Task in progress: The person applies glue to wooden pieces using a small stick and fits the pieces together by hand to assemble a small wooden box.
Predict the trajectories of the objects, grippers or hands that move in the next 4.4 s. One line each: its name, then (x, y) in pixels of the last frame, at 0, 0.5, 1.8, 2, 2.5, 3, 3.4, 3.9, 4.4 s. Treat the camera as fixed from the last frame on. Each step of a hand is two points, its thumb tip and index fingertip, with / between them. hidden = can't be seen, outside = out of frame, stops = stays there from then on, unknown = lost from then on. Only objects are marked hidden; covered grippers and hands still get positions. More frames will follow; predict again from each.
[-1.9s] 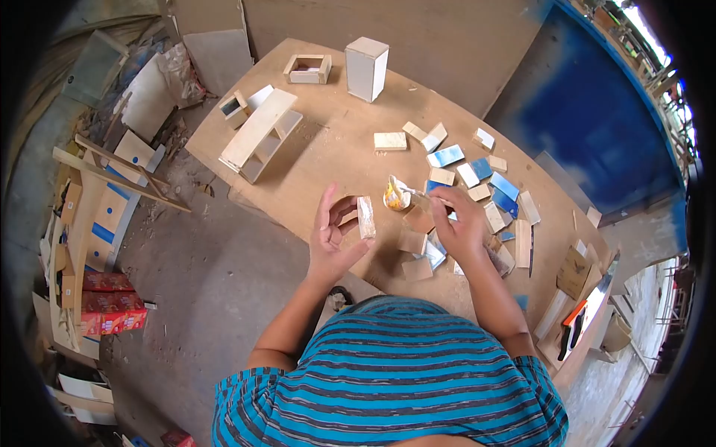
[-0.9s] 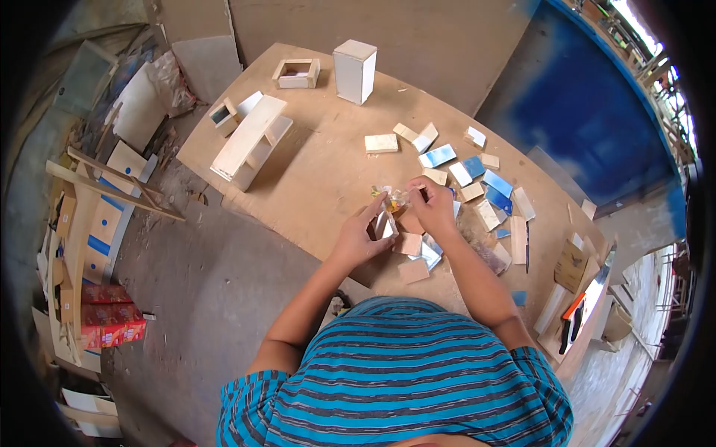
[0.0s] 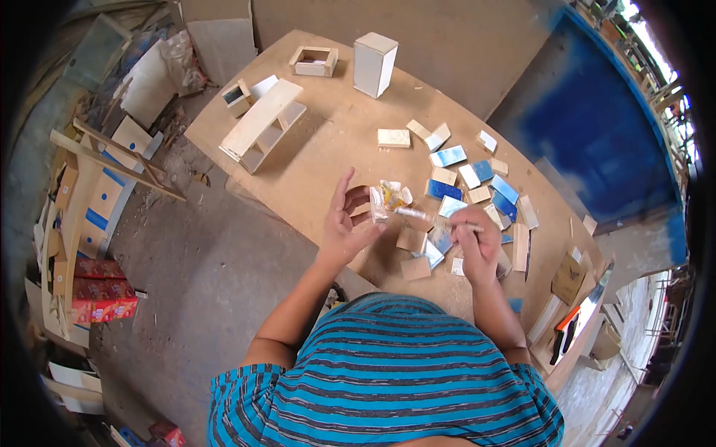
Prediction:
reddish-brown wooden base piece: (377, 203) (373, 209) (362, 207) (356, 213) (366, 240) (364, 241) (358, 239) stops
thin glue stick: (434, 219) (427, 200) stops
left hand: (382, 227)/(348, 169) (378, 232)/(347, 176) (369, 230)/(337, 176) (364, 235)/(334, 184) (369, 259)/(349, 212) (355, 242)/(350, 215) (332, 230)/(360, 217) (335, 237)/(363, 217) (335, 234)/(362, 214)
right hand: (455, 227)/(452, 219) (448, 193)/(442, 191) (445, 200)/(444, 196) (429, 196)/(430, 192) (443, 218)/(448, 208) (422, 238)/(428, 223) (428, 230)/(429, 220) (429, 232)/(428, 222) (490, 437)/outside

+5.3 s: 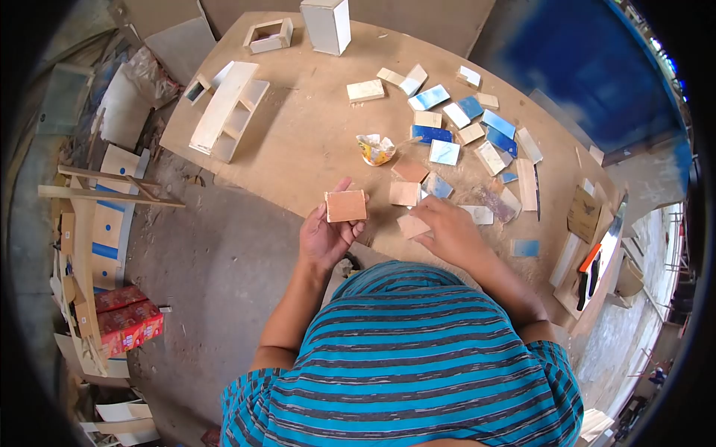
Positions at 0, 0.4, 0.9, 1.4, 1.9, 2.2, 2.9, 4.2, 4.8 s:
reddish-brown wooden base piece: (346, 206) (344, 207) (345, 208) (350, 210) (344, 218) (355, 223) (366, 221) (362, 232) (363, 231)
thick pale wooden piece: (404, 193) (404, 193) (404, 193) (404, 193) (389, 200) (383, 200) (373, 194) (378, 226) (378, 225)
pinkish-tan wooden piece: (413, 226) (423, 237) stops
white and blue wooden piece: (422, 199) (431, 202) (424, 203) (428, 208) (420, 216) (414, 221) stops
left hand: (320, 199)/(347, 179) (318, 200)/(345, 181) (321, 203)/(347, 185) (326, 203)/(350, 185) (325, 210)/(350, 193) (335, 211)/(360, 197) (346, 210)/(366, 201) (375, 257)/(354, 192) (375, 254)/(353, 188)
right hand: (419, 236)/(415, 215) (428, 213)/(429, 193) (418, 219)/(421, 187) (428, 214)/(429, 189) (396, 211)/(400, 190) (394, 204)/(391, 186) (394, 201)/(386, 182) (395, 249)/(400, 229) (398, 248)/(397, 225)

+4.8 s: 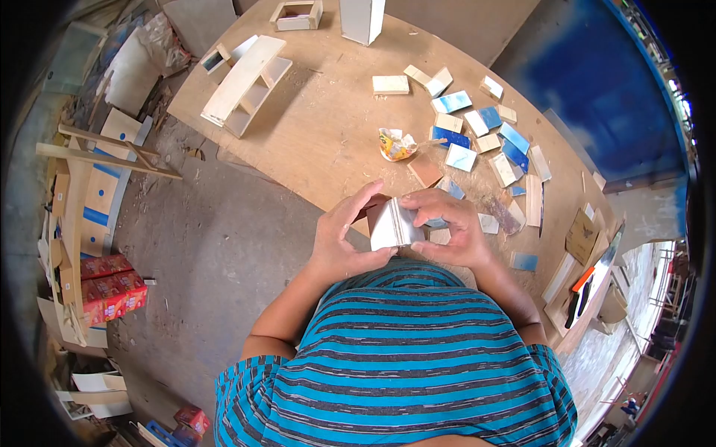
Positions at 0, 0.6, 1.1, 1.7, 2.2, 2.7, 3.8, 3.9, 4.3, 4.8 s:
reddish-brown wooden base piece: (383, 226) (388, 218) (389, 210) (384, 214) (384, 214) (380, 212) (376, 210) (379, 210) (382, 210) (341, 187)
thick pale wooden piece: (408, 221) (406, 216) (395, 192) (387, 199) (387, 198) (383, 196) (379, 195) (379, 193) (378, 193) (352, 162)
left hand: (391, 250)/(378, 180) (389, 227)/(386, 190) (385, 216)/(375, 176) (376, 231)/(369, 170) (371, 229)/(362, 173) (372, 227)/(377, 177) (366, 225)/(368, 180) (368, 224)/(367, 178) (367, 225)/(368, 176) (330, 209)/(339, 148)
right hand: (415, 247)/(418, 224) (410, 228)/(407, 204) (406, 203)/(397, 186) (395, 227)/(389, 177) (400, 229)/(392, 178) (397, 227)/(390, 174) (394, 215)/(384, 180) (390, 225)/(382, 179) (389, 226)/(381, 177) (441, 157)/(455, 123)

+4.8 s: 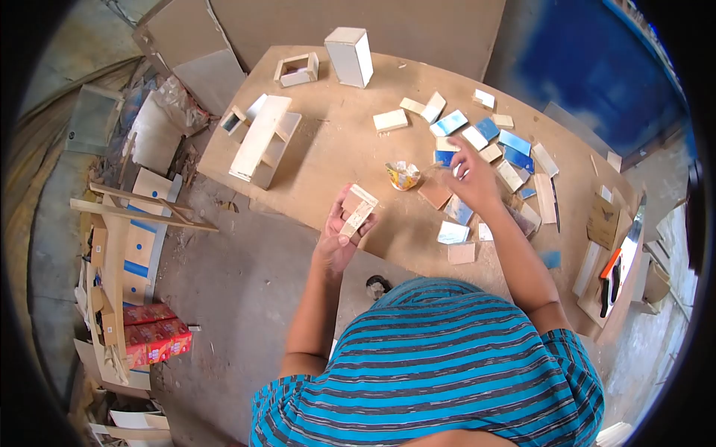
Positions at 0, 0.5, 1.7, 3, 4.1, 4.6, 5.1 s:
reddish-brown wooden base piece: (356, 220) (405, 197) (391, 203) (411, 216) (418, 223) (404, 208) (387, 187)
thin glue stick: (430, 169) (421, 175) (436, 207) (414, 177) (421, 174) (444, 161) (439, 184)
thick pale wooden piece: (361, 198) (415, 186) (396, 170) (409, 197) (418, 204) (404, 188) (391, 161)
left hand: (347, 240)/(351, 187) (388, 216)/(394, 169) (380, 230)/(371, 159) (403, 238)/(398, 178) (409, 241)/(407, 182) (396, 228)/(385, 171) (381, 213)/(369, 159)
right hand: (441, 178)/(448, 144) (417, 176)/(415, 173) (464, 229)/(454, 216) (417, 174)/(417, 172) (424, 170)/(425, 169) (471, 151)/(462, 155) (462, 198)/(457, 187)

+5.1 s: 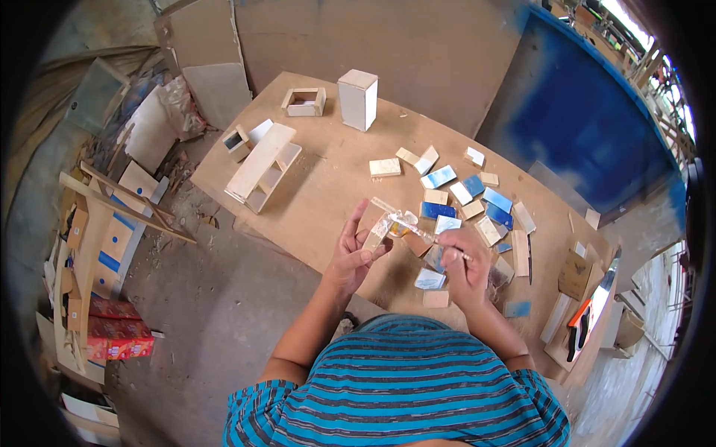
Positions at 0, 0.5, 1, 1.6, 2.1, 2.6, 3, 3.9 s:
reddish-brown wooden base piece: (378, 232) (376, 232) (383, 243) (365, 237) (365, 245) (361, 267) (371, 273) (373, 273)
thin glue stick: (427, 236) (412, 258) (414, 247) (441, 215) (415, 218) (425, 214) stops
thick pale wooden piece: (385, 209) (373, 209) (382, 224) (374, 216) (380, 228) (383, 246) (397, 251) (357, 263)
pinkish-tan wooden piece: (435, 298) (435, 298) (435, 298) (435, 298) (435, 298) (435, 298) (437, 296) (387, 259)
left hand: (371, 255)/(364, 203) (371, 254)/(357, 203) (375, 272)/(361, 208) (361, 261)/(349, 208) (363, 267)/(347, 220) (362, 283)/(343, 240) (372, 289)/(354, 246) (370, 287)/(354, 258)
right hand: (447, 250)/(443, 240) (421, 280)/(419, 269) (451, 235)/(438, 237) (477, 210)/(467, 212) (415, 216)/(417, 210) (446, 232)/(449, 221) (440, 302)/(444, 280) (389, 264)/(395, 262)

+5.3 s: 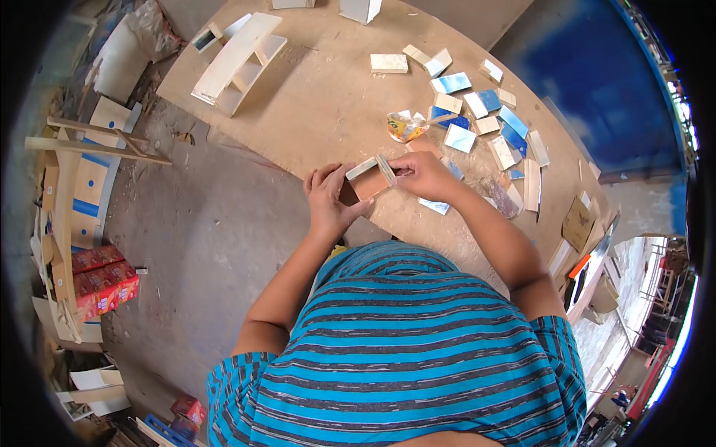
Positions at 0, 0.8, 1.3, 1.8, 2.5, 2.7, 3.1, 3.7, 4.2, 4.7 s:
thin glue stick: (440, 118) (440, 118) (440, 118) (440, 118) (406, 127) stops
thick pale wooden piece: (361, 169) (371, 187) stops
pinkish-tan wooden piece: (386, 171) (388, 170) (376, 167) (380, 161) (380, 161) (380, 161) (380, 161) (380, 161) (373, 154) (369, 154)
yellow and white glue container: (406, 126) (406, 126) (406, 126) (406, 126) (379, 128) stops
left hand: (370, 204)/(352, 168) (362, 211)/(334, 161) (367, 216)/(345, 161) (368, 199)/(338, 136) (389, 150)/(374, 93) (386, 149)/(377, 89) (375, 146)/(365, 87) (350, 146)/(344, 108) (351, 163)/(353, 137) (350, 166)/(354, 139)
right hand: (393, 179)/(383, 166) (405, 188)/(393, 153) (400, 171)/(393, 140) (453, 138)/(460, 114) (408, 127)/(402, 122) (399, 133)/(397, 123) (464, 144)/(458, 124) (441, 198)/(452, 181) (397, 164)/(396, 152) (396, 166)/(386, 148)

